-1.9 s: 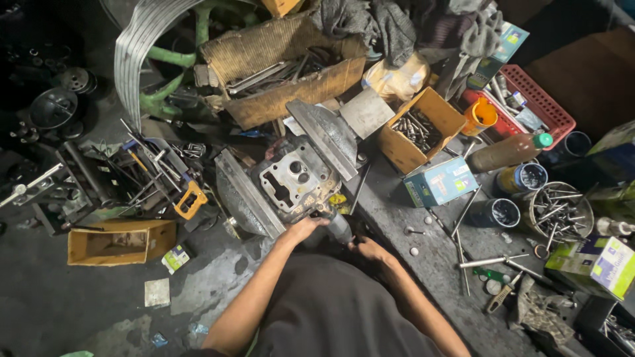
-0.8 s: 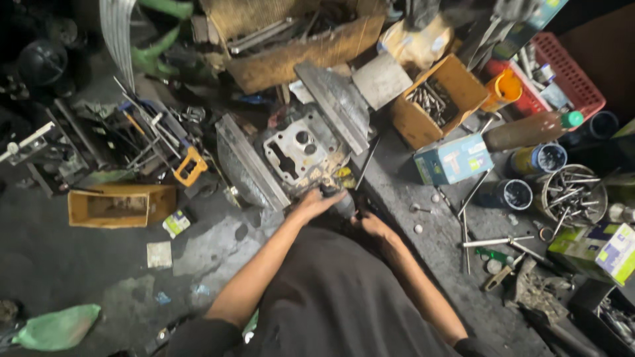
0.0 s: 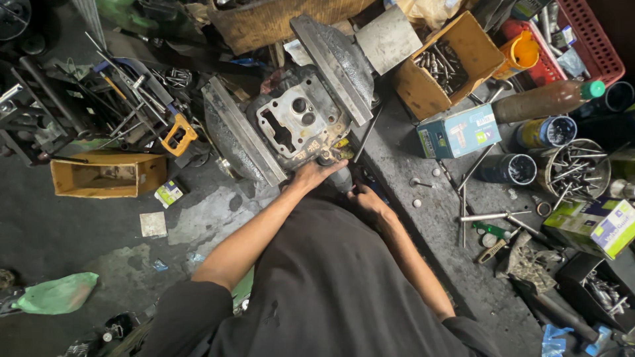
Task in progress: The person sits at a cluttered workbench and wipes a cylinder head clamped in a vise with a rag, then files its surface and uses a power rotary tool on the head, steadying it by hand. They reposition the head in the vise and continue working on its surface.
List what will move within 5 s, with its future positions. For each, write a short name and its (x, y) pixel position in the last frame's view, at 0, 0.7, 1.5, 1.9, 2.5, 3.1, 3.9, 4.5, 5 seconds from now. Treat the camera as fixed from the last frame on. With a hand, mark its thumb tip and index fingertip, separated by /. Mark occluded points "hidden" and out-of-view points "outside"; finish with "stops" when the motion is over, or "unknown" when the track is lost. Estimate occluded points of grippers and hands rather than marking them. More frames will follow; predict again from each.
gray power drill: (342, 180) (342, 179) (343, 178) (344, 180) (345, 180) (342, 180) (342, 180) (342, 184) (339, 200)
left hand: (354, 160)/(343, 142) (350, 154)/(349, 143) (354, 157)/(348, 144) (356, 158)/(348, 147) (356, 158)/(347, 146) (356, 158)/(348, 146) (352, 162)/(347, 155) (318, 141)/(337, 137) (309, 156)/(323, 149)
right hand: (338, 187)/(345, 173) (336, 187)/(339, 183) (337, 184)/(337, 185) (337, 183)/(336, 186) (336, 185)/(340, 183) (336, 186)/(339, 185) (338, 186)/(340, 183) (337, 191)/(340, 189) (341, 201)/(348, 193)

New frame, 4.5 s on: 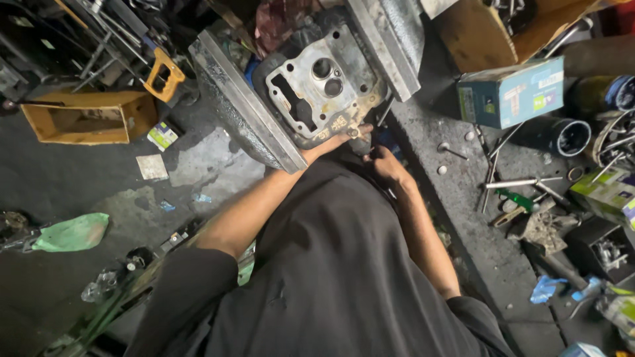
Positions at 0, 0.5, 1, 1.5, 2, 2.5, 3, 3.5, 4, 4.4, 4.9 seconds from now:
gray power drill: (361, 146) (356, 163) (353, 168) (358, 149) (357, 140) (349, 135) (349, 134) (350, 134) (352, 133) stops
left hand: (337, 98)/(358, 90) (325, 115)/(340, 103) (326, 126)/(339, 110) (335, 166)/(331, 133) (302, 206)/(299, 203) (322, 165)/(310, 160) (346, 145)/(338, 118) (351, 138)/(338, 95) (360, 132)/(346, 102) stops
right hand: (353, 151)/(356, 147) (357, 162)/(363, 150) (352, 170)/(345, 152) (354, 166)/(350, 155) (359, 165)/(357, 166) (353, 162)/(350, 164) (349, 160)/(357, 163) (351, 155)/(356, 157) (352, 156)/(348, 153) (353, 157)/(357, 158) (353, 157)/(355, 156)

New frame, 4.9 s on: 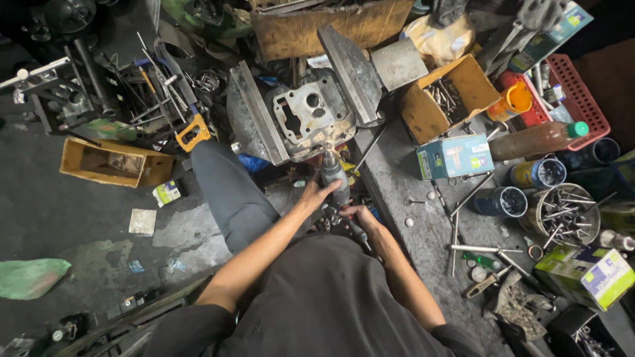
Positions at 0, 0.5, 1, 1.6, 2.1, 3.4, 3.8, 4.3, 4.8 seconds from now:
right hand: (335, 207)/(338, 208) (333, 205)/(334, 208) (333, 206)/(337, 208) (334, 207)/(335, 210) (334, 205)/(334, 207) (337, 202)/(339, 203) (337, 203)/(338, 203) (350, 184)/(336, 198) (338, 203)/(333, 205)

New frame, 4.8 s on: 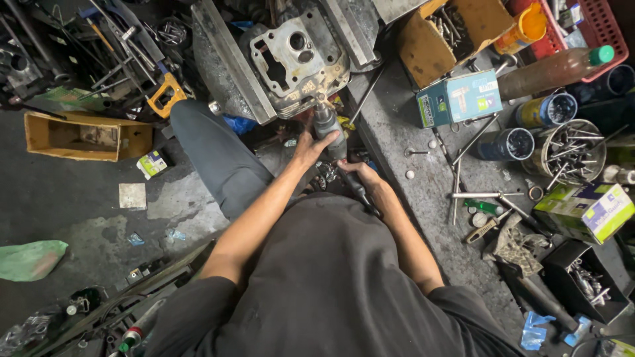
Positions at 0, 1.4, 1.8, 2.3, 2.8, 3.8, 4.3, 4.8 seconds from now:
left hand: (342, 130)/(330, 106) (340, 126)/(329, 102) (341, 126)/(326, 101) (342, 126)/(326, 100) (341, 125)/(322, 97) stops

